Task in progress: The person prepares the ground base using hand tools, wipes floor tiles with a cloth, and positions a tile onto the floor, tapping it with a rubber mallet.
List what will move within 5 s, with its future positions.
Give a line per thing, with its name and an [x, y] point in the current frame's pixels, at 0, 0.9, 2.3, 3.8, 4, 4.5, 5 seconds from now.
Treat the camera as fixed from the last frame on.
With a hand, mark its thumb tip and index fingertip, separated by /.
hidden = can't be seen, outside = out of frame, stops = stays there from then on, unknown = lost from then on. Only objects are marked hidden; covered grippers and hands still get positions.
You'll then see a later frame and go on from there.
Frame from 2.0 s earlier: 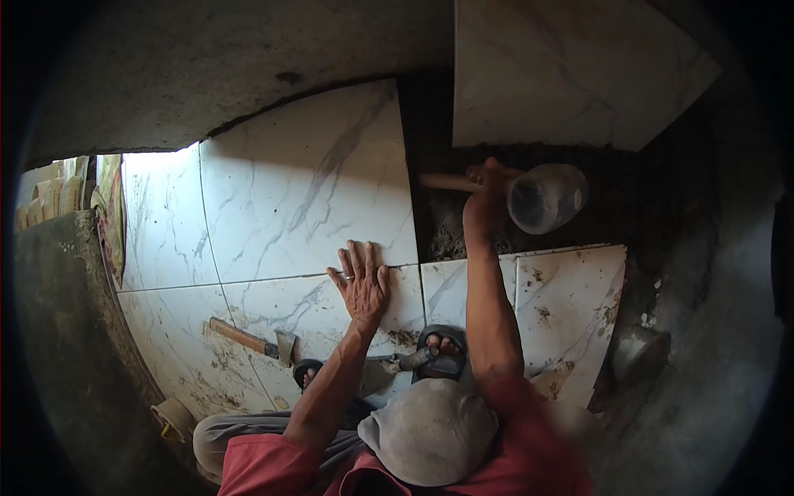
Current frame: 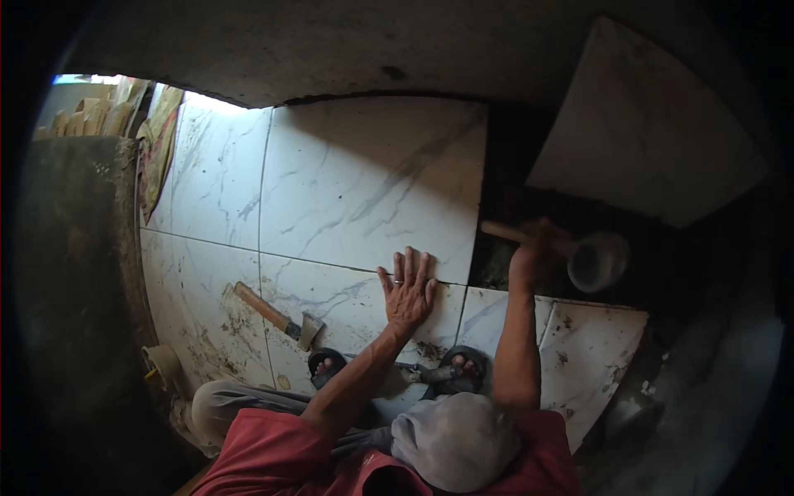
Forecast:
rubber mallet with wooden handle: [564, 249] [599, 284] [550, 203] [557, 203] [555, 206] [576, 224] [562, 219]
right hand: [540, 222]/[547, 226] [591, 262]/[595, 244] [536, 178]/[547, 166] [540, 179]/[546, 173] [542, 188]/[548, 179] [571, 197]/[573, 192] [552, 182]/[554, 179]

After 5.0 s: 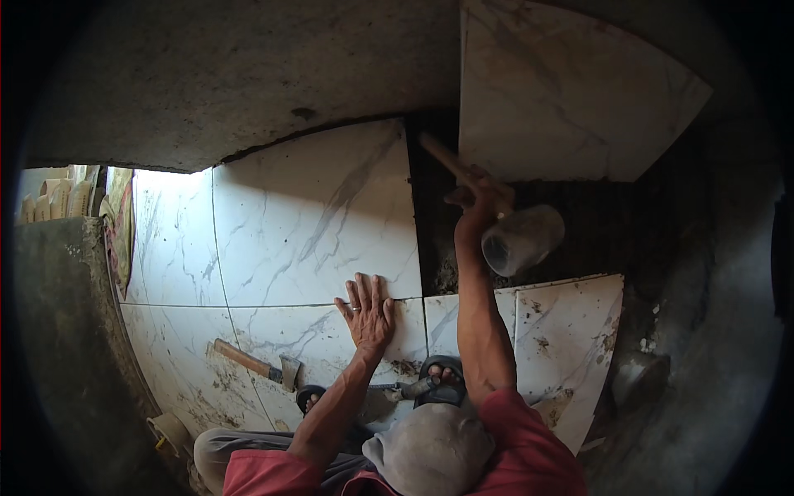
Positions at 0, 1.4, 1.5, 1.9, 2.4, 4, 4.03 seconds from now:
rubber mallet with wooden handle: [496, 208] [468, 192] [447, 188] [489, 214] [498, 226] [522, 240] [512, 235]
right hand: [476, 175]/[479, 172] [458, 173]/[459, 168] [439, 169]/[441, 163] [474, 192]/[476, 187] [482, 216]/[486, 210] [502, 223]/[502, 220] [501, 221]/[501, 218]

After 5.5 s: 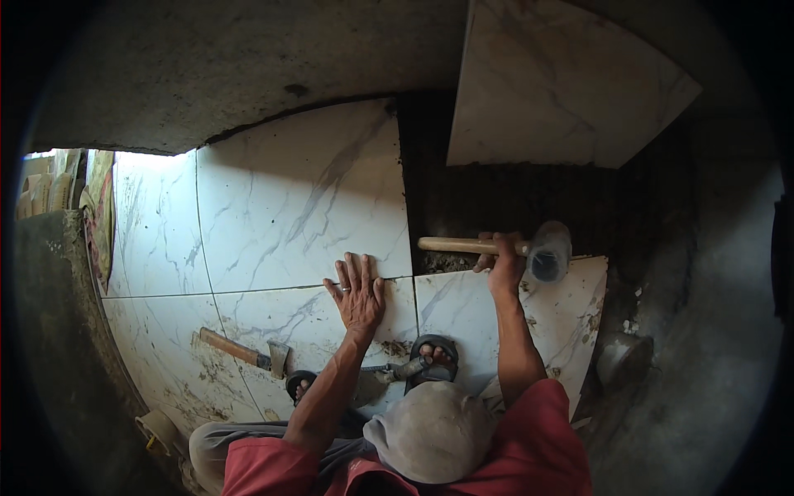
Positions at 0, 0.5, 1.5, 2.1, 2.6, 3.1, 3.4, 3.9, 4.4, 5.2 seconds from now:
rubber mallet with wooden handle: [511, 248] [504, 256] [506, 259] [506, 238] [482, 260] [317, 254] [231, 275] [217, 284] [210, 282] [218, 298]
white marble-pattern tile: [562, 82] [562, 82] [562, 82] [562, 82] [562, 82] [562, 82] [562, 82] [562, 82] [562, 82] [575, 93]
right hand: [502, 235]/[502, 237] [498, 242]/[497, 244] [500, 244]/[499, 245] [504, 226]/[503, 225] [473, 240]/[467, 256] [318, 262]/[332, 275] [451, 310]/[453, 308] [537, 278]/[548, 260] [532, 258]/[539, 252] [590, 30]/[589, 1]

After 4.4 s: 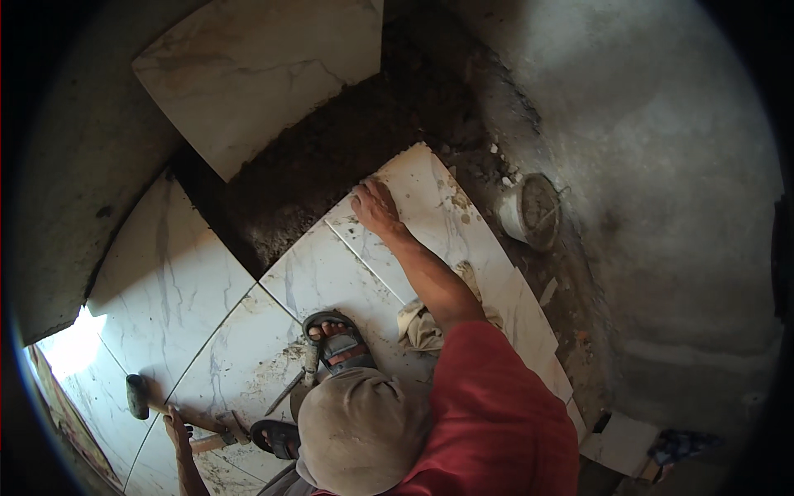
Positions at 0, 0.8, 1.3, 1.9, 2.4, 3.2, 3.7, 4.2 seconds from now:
white marble-pattern tile: [263, 72] [277, 55] [276, 63] [348, 143] [355, 142] [204, 287] [152, 331] [87, 286]
left hand: [170, 404]/[178, 415] [170, 391]/[177, 408] [167, 350]/[178, 365] [280, 214]/[267, 191] [274, 204]/[262, 187] [138, 389]/[123, 367] [118, 411]/[116, 405] [64, 378]/[57, 366]
right hand: [358, 200]/[361, 191] [241, 10]/outside [260, 12]/[245, 7] [392, 163]/[380, 146] [474, 66]/[460, 60] [473, 95]/[440, 132] [279, 135]/[270, 183] [142, 132]/[134, 136]

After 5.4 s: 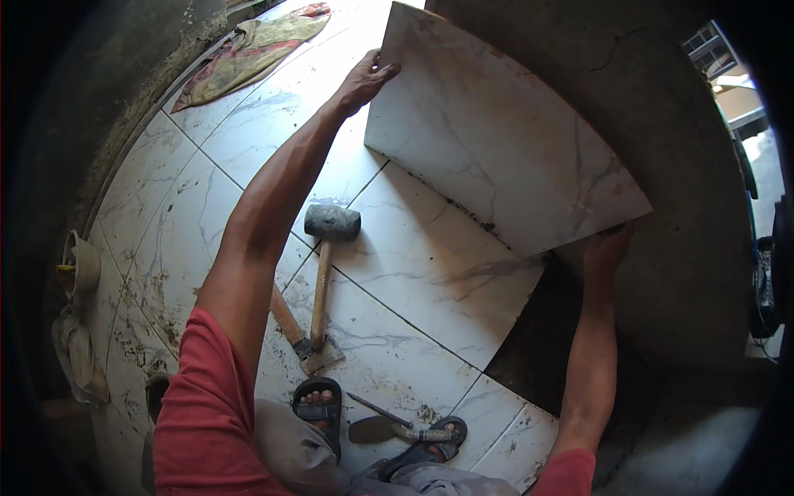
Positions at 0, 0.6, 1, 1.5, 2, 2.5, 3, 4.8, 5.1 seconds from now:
metal trowel: [396, 432] [396, 432] [396, 432] [404, 430] [411, 430] [411, 430] [411, 430] [614, 382] [579, 363]
left hand: [405, 65]/[392, 53] [387, 140]/[381, 108] [432, 334]/[465, 320] [414, 364]/[451, 336] [407, 355]/[450, 334] [413, 359]/[449, 336] [322, 312]/[310, 297] [454, 362]/[455, 337] unknown
right hand: [622, 219]/[626, 211] [514, 394]/[518, 384] [453, 451]/[455, 446] [437, 415]/[445, 401] [483, 480]/[491, 474] outside [467, 462]/[467, 456] [597, 394]/[606, 391] [582, 384]/[589, 378]

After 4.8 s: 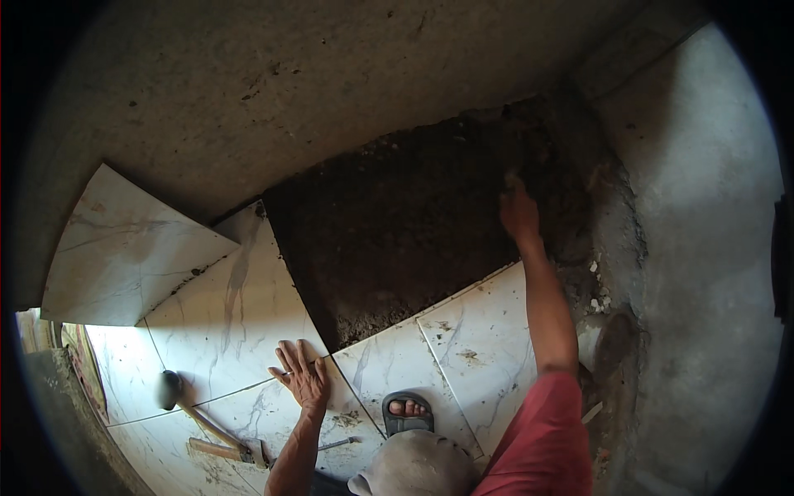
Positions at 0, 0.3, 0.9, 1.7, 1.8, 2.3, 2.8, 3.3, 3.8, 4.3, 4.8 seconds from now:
metal trowel: [507, 161] [442, 195] [425, 226] [428, 207] [492, 152] [456, 160] [452, 152] [446, 148] [411, 160] [422, 200] [465, 171]
right hand: [496, 200]/[504, 184] [455, 222]/[459, 204] [459, 144]/[458, 136] [441, 242]/[452, 222] [480, 174]/[491, 166] [466, 193]/[480, 177] [446, 198]/[452, 176] [431, 191]/[443, 166] [396, 201]/[405, 177] [426, 230]/[431, 206] [449, 193]/[457, 192]

